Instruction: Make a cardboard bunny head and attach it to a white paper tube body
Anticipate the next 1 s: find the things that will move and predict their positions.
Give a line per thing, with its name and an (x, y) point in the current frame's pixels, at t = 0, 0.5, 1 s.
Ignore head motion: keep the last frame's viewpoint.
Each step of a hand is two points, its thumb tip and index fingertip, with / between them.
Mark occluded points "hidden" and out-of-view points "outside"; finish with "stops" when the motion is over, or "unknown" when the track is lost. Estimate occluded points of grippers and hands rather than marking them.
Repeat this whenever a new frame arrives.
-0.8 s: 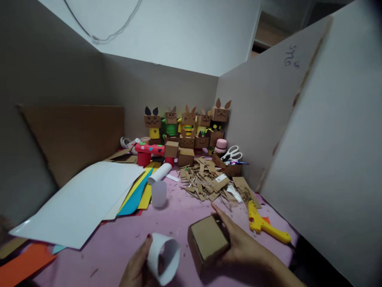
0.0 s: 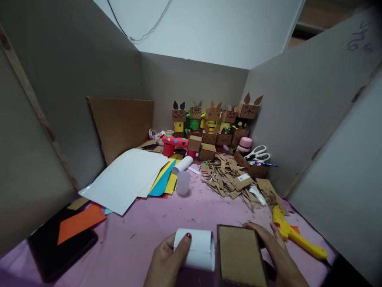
white paper tube: (195, 250) (195, 261) (198, 263)
small brown cardboard box: (241, 255) (250, 266) (250, 267)
left hand: (193, 232)/(199, 238) (199, 248)/(202, 251) (199, 248)/(202, 252)
right hand: (252, 269)/(247, 229) (260, 277)/(252, 238) (253, 283)/(251, 238)

